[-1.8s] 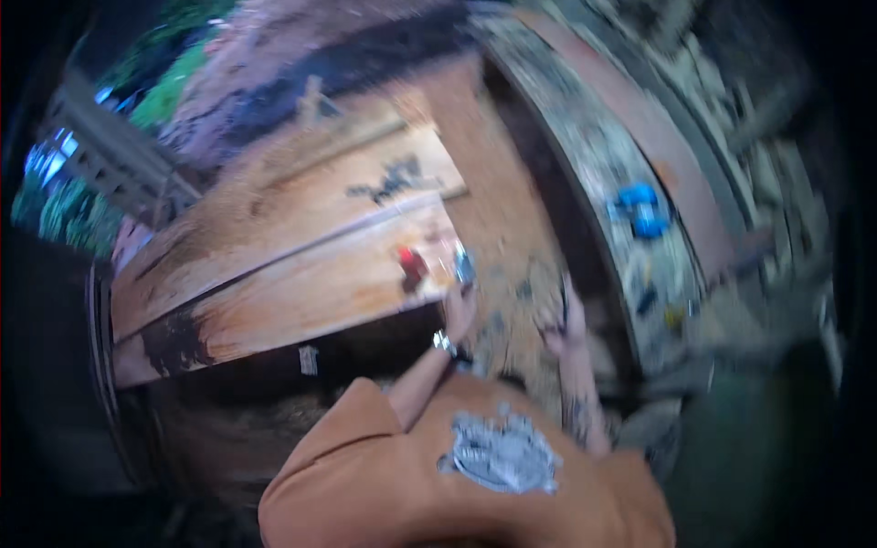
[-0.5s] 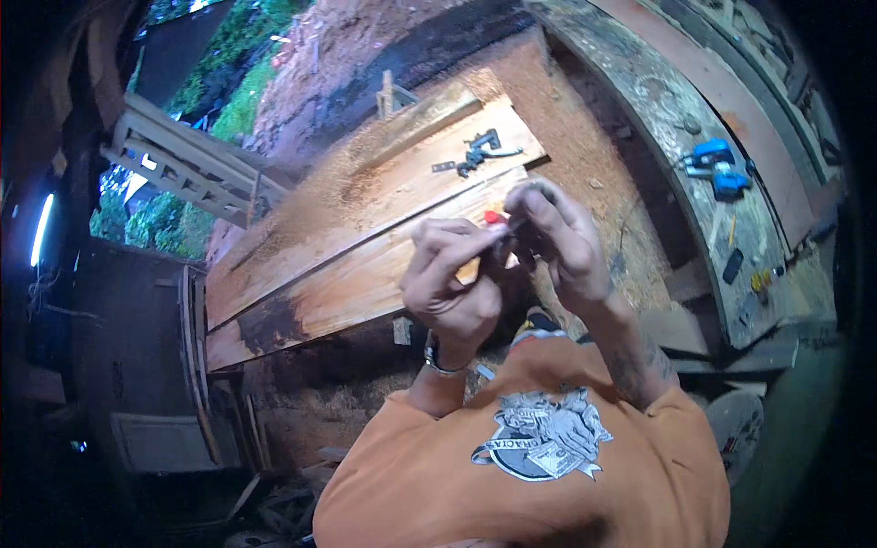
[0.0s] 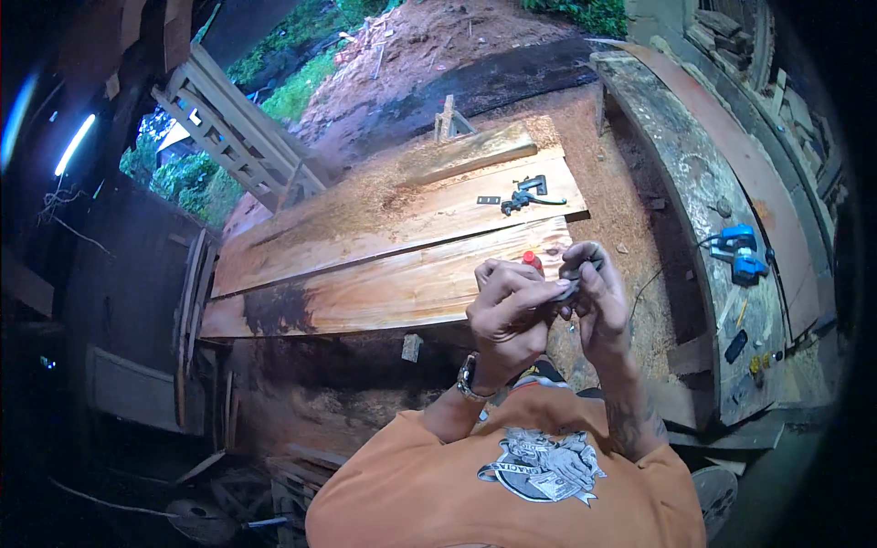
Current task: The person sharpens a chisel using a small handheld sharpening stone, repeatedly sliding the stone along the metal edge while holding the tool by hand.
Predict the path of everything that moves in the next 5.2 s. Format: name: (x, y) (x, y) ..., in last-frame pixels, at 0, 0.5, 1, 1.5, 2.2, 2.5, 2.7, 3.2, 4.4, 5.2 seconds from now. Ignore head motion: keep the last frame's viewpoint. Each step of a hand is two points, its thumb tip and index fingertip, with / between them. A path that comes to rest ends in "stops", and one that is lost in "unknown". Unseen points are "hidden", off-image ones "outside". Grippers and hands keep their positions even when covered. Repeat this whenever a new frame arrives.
slotted steel planer blade: (569, 285) (591, 293) (601, 302) (597, 304) (582, 302) (561, 294) (550, 284) (536, 240) (552, 229) (564, 226)
left hand: (545, 299)/(559, 280) (564, 314)/(578, 295) (572, 326)/(590, 302) (593, 308)/(588, 301) (579, 302)/(575, 291) (558, 288)/(553, 278) (544, 272)/(538, 262) (520, 220)/(516, 207) (501, 224)/(510, 209) (526, 216)/(526, 202)
right hand: (584, 263)/(569, 254) (597, 286)/(587, 258) (596, 321)/(613, 263) (613, 314)/(611, 302) (605, 302)/(598, 286) (581, 286)/(574, 276) (565, 269)/(560, 260) (535, 216)/(537, 205) (537, 191)/(541, 192) (560, 197)/(552, 197)

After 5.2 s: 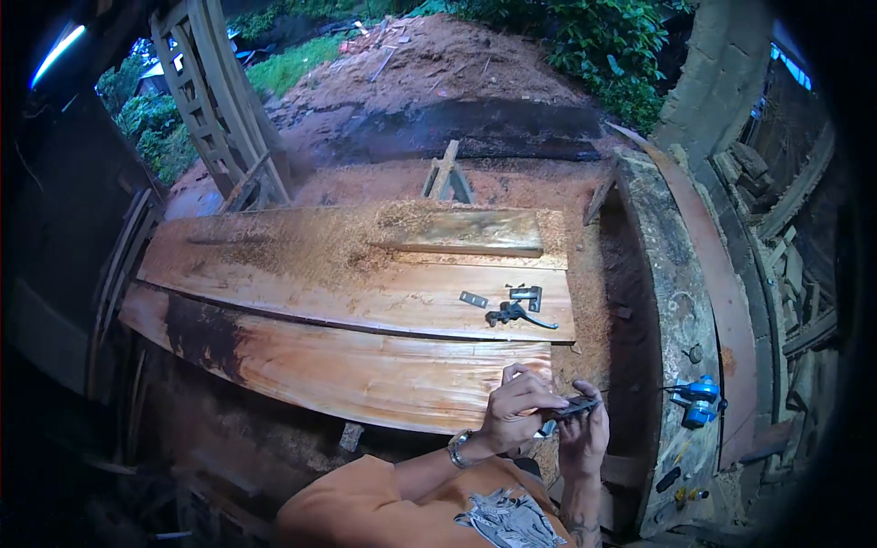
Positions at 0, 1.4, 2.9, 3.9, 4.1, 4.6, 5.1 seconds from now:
slotted steel planer blade: (575, 407) (634, 424) (463, 351) (467, 361) stops
slotted steel planer blade: (473, 299) (473, 299) (473, 299) (474, 305) (473, 303) (576, 400) (574, 451)
left hand: (549, 405)/(561, 402) (607, 409)/(613, 412) (451, 344)/(450, 342) (468, 307)/(470, 296) (471, 304)/(471, 294) (561, 399)/(569, 388) (494, 398)/(501, 380)
right hand: (597, 403)/(579, 382) (649, 426)/(641, 402) (609, 410)/(609, 404) (597, 440)/(599, 442) (596, 445)/(598, 447) (584, 416)/(556, 422) (568, 449)/(559, 450)

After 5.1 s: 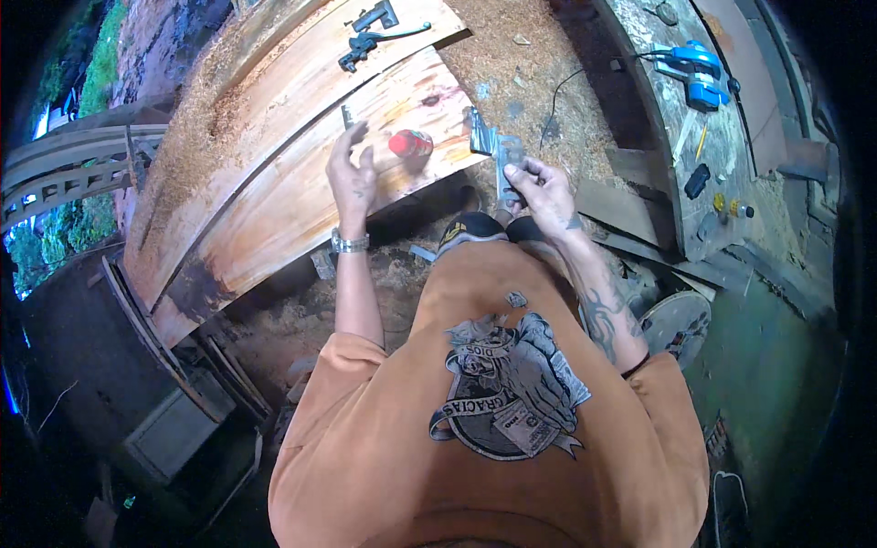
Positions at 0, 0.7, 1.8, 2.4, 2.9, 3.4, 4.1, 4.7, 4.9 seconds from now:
slotted steel planer blade: (510, 170) (511, 144) (500, 147) (489, 151) (491, 154) (499, 149) (494, 142) stops
plastic bottle with red cap and label: (410, 144) (410, 144) (459, 144) (455, 141) (455, 135) (401, 134) stops
left hand: (375, 148)/(369, 124) (397, 164)/(382, 144) (445, 150)/(451, 126) (442, 143)/(446, 120) (443, 140)/(444, 113) (428, 144)/(392, 120) (475, 137)/(471, 133) stops
right hand: (505, 167)/(499, 172) (512, 146)/(516, 148) (500, 133)/(504, 142) (479, 136)/(487, 142) (490, 133)/(487, 147) (499, 148)/(509, 144) (498, 144)/(504, 136) (498, 148)/(500, 130) (497, 148)/(496, 130)

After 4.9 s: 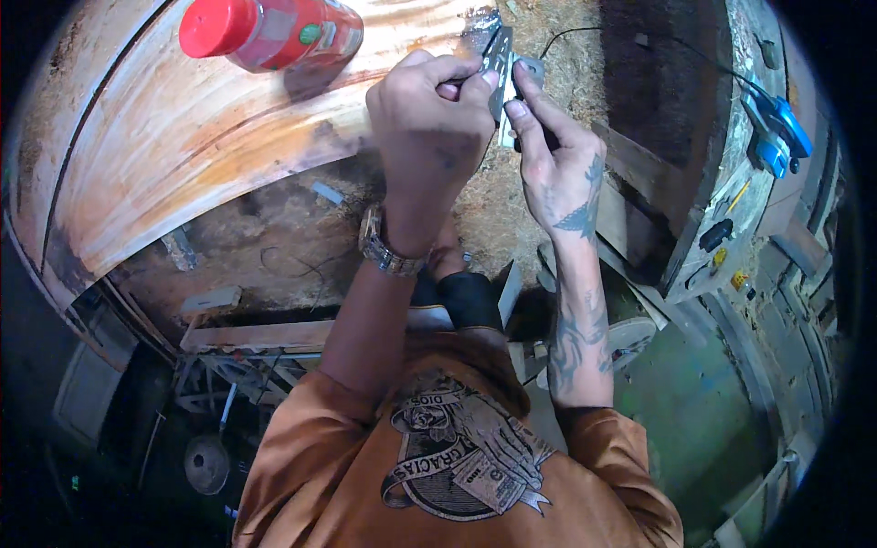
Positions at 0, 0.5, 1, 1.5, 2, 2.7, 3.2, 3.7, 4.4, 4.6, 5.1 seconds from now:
slotted steel planer blade: (519, 100) (515, 123) (520, 98) (520, 99) (523, 111) (522, 89) (521, 94) (513, 135) (523, 95) (512, 121) (495, 113)
left hand: (483, 73)/(472, 65) (485, 74)/(467, 59) (483, 75)/(469, 65) (480, 76)/(470, 64) (484, 78)/(473, 67) (487, 80)/(472, 71) (482, 75)/(466, 66) (484, 81)/(467, 71) (481, 87)/(472, 83) (484, 79)/(473, 70) (470, 85)/(458, 82)
right hand: (514, 109)/(522, 72) (522, 118)/(518, 83) (522, 114)/(520, 77) (523, 105)/(532, 81) (520, 101)/(526, 138) (523, 92)/(529, 132) (522, 88)/(526, 123) (515, 119)/(521, 157) (523, 92)/(519, 109) (519, 99)/(522, 127) (500, 111)/(499, 127)

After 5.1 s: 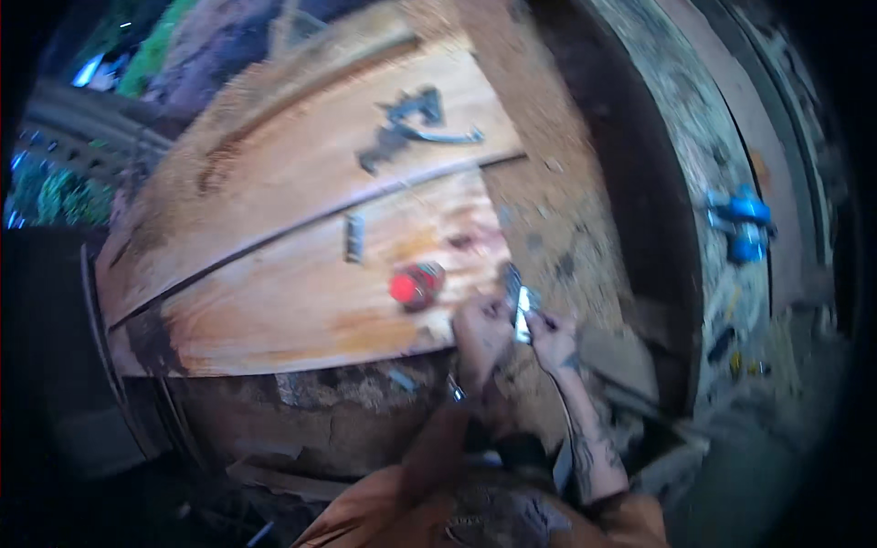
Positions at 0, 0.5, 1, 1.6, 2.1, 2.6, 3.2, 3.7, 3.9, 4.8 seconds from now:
slotted steel planer blade: (526, 314) (532, 291) (526, 313) (525, 314) (522, 313) (526, 286) (525, 296) (528, 286) (525, 313) (529, 292)
right hand: (528, 313)/(530, 323) (530, 295)/(537, 315) (527, 307)/(532, 322) (524, 308)/(530, 323) (522, 308)/(527, 326) (527, 294)/(534, 309) (525, 301)/(533, 317) (527, 293)/(534, 306) (527, 301)/(531, 315) (529, 294)/(537, 314)

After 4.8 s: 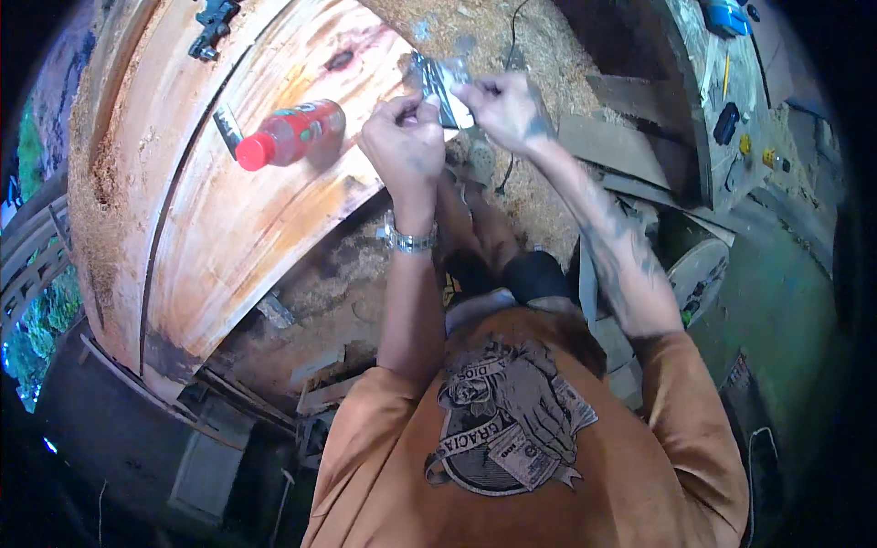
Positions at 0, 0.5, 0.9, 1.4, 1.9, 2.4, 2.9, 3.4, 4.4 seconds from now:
slotted steel planer blade: (458, 90) (469, 124) (459, 102) (459, 96) (471, 131) (469, 142) (454, 94) (459, 109) (453, 107)
right hand: (457, 92)/(480, 112) (462, 111)/(479, 127) (460, 109)/(476, 127) (457, 98)/(475, 120) (466, 115)/(481, 132) (461, 120)/(482, 140) (455, 105)/(473, 123) stops

